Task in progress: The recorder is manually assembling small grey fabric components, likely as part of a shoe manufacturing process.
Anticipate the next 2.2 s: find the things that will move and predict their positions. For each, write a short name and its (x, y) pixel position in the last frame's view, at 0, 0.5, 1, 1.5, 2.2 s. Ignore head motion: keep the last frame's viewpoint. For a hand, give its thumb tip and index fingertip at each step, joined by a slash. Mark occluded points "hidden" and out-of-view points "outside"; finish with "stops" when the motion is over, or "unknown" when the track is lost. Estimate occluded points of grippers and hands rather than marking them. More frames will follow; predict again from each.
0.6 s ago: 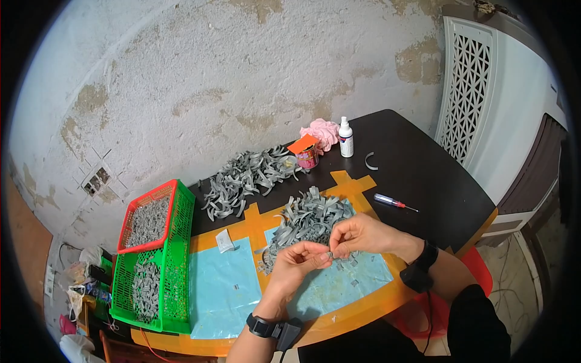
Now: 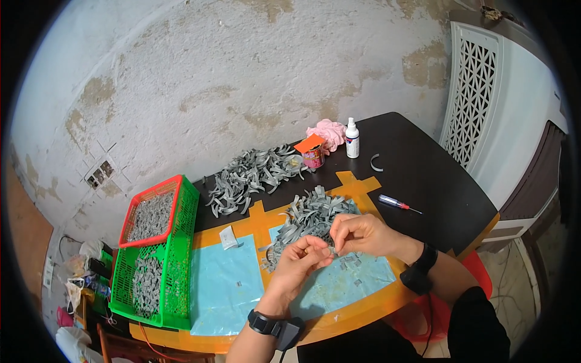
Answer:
right hand: (339, 252)/(341, 250) (345, 255)/(345, 250) (340, 251)/(342, 241) (338, 244)/(329, 236) (337, 251)/(329, 240)

